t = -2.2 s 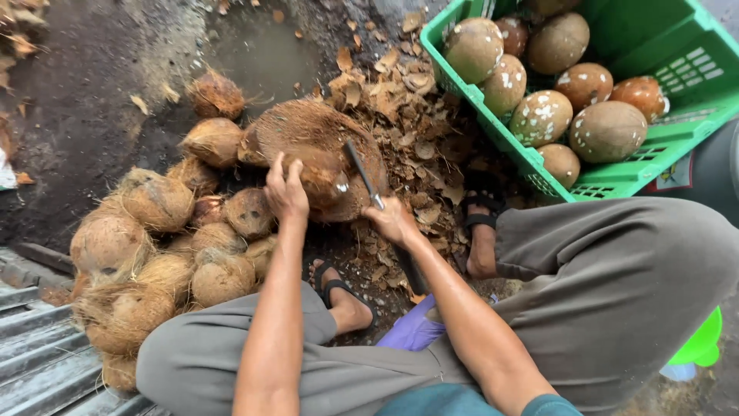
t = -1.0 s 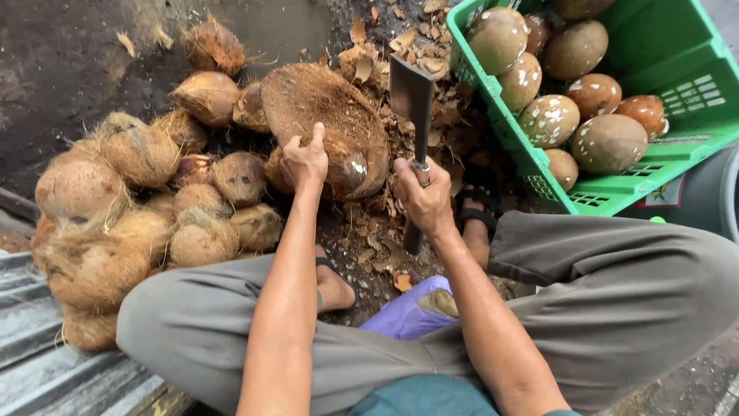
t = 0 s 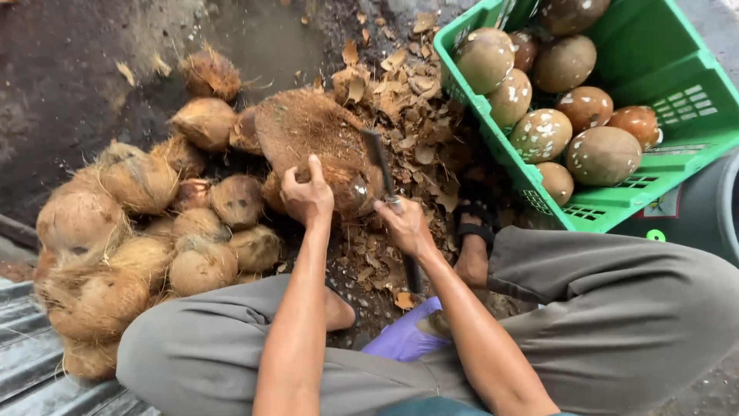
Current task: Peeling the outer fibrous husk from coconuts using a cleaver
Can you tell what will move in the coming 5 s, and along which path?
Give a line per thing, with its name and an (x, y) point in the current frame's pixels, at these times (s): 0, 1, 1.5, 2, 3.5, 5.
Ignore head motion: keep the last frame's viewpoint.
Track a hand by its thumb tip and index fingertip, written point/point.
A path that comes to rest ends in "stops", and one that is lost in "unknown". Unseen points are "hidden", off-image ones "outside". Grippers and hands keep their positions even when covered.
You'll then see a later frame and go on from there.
dark metal cleaver: (388, 187) (382, 210) (404, 175) (382, 196) (379, 197) (387, 178)
partly peeled brown coconut: (335, 187) (323, 196) (331, 176) (334, 178) (325, 190) (318, 186)
left hand: (315, 156)/(302, 166) (306, 171)/(289, 173) (319, 147)/(312, 154) (326, 146)/(313, 154) (330, 158)/(303, 161) (295, 157)/(293, 167)
right hand: (376, 208)/(386, 223) (370, 229)/(386, 239) (382, 193)/(382, 214) (369, 216)/(386, 229) (368, 210)/(382, 222) (365, 191)/(371, 212)

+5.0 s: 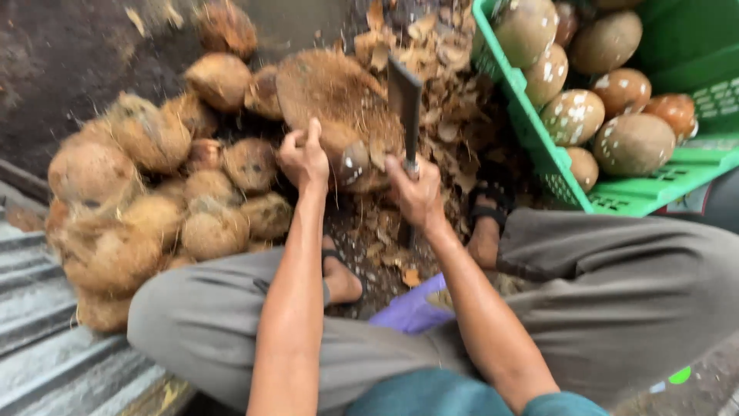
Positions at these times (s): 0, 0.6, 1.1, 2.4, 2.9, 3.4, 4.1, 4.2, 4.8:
dark metal cleaver: (411, 148) (390, 161) (381, 165) (413, 143) (393, 149) (405, 155) (386, 172) (392, 164) (411, 154)
left hand: (314, 120)/(310, 131) (297, 130)/(293, 128) (336, 124)/(313, 122) (324, 121)/(319, 129) (313, 131)/(304, 131) (311, 130)/(308, 136) (319, 124)/(318, 132) stops
right hand: (387, 160)/(390, 182) (380, 178)/(396, 191) (370, 182)/(385, 194) (392, 160)/(402, 180) (380, 164)/(393, 180) (388, 170)/(395, 187) (375, 192)/(387, 208) (378, 185)/(391, 202) (384, 169)/(391, 187)

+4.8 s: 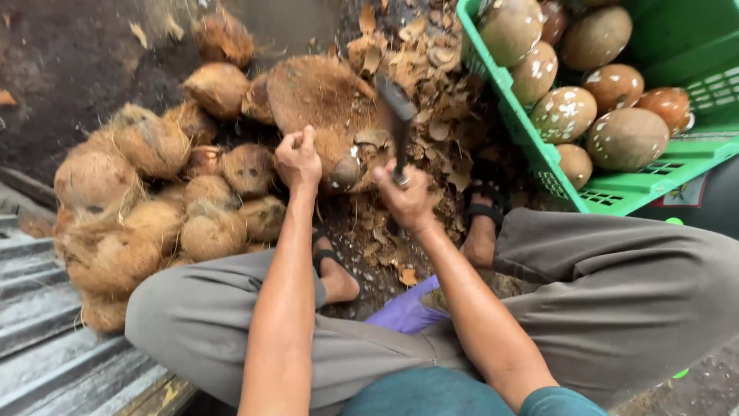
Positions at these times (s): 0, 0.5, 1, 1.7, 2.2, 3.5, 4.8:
dark metal cleaver: (401, 156) (376, 182) (392, 152) (394, 165) (424, 143) (393, 159) (380, 173)
partly peeled brown coconut: (328, 159) (326, 160) (329, 161) (343, 154) (345, 147) (329, 162) (336, 160)
left hand: (310, 128)/(311, 136) (310, 130)/(310, 136) (365, 149)/(304, 133) (332, 122)/(327, 120) (342, 119)/(333, 120) (321, 132)/(309, 131) (325, 129)/(311, 131)
right hand: (375, 172)/(382, 189) (369, 201)/(381, 212) (386, 177)/(391, 177) (382, 178)/(391, 192) (396, 149)/(398, 177) (378, 175)/(392, 192) (367, 189)/(373, 202)

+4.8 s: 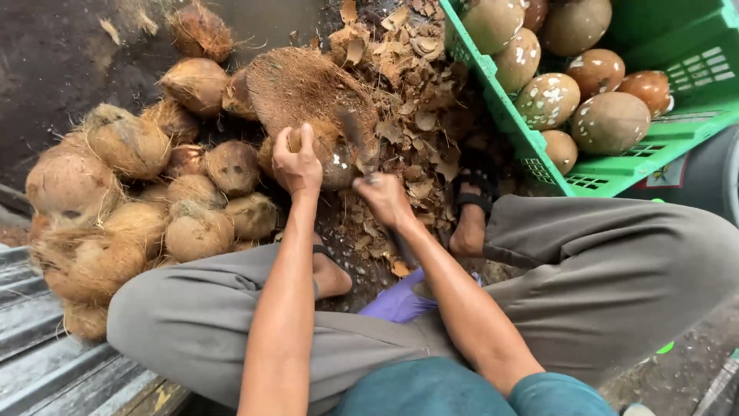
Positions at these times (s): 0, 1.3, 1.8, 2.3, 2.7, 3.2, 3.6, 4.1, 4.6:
dark metal cleaver: (367, 166) (382, 156) (404, 138) (375, 163) (384, 165) (375, 158) (402, 139) (387, 153) (372, 172)
partly peeled brown coconut: (321, 155) (319, 158) (327, 151) (331, 149) (336, 144) (325, 148) (327, 150) stops
left hand: (308, 124)/(294, 126) (344, 144)/(293, 122) (317, 120)/(304, 122) (321, 119)/(311, 120) (324, 113)/(314, 112) (302, 119)/(302, 118) (315, 121)/(306, 125) (317, 121)/(304, 125) (310, 127)/(300, 130)
right hand: (354, 183)/(361, 197) (371, 176)/(378, 177) (388, 149)/(385, 161) (364, 178)/(376, 187) (374, 179)/(389, 192) (360, 169)/(371, 182) (382, 149)/(390, 174) (367, 165)/(376, 185) (358, 194)/(372, 203)

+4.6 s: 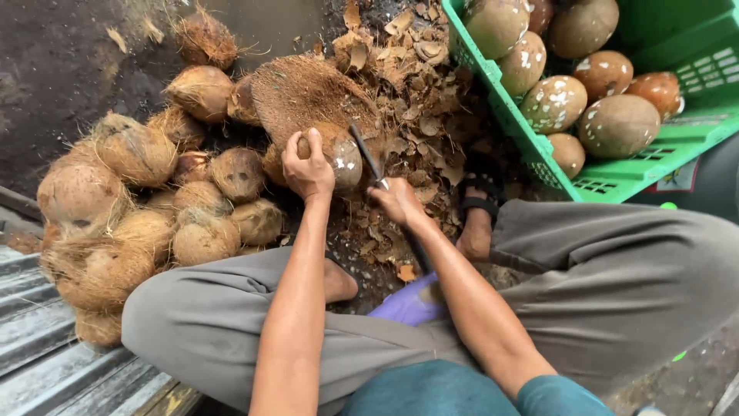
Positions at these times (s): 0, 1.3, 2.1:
dark metal cleaver: (376, 174) (379, 164) (388, 164)
right hand: (362, 196)/(377, 206) (365, 182)/(374, 196) (372, 179)/(367, 175)

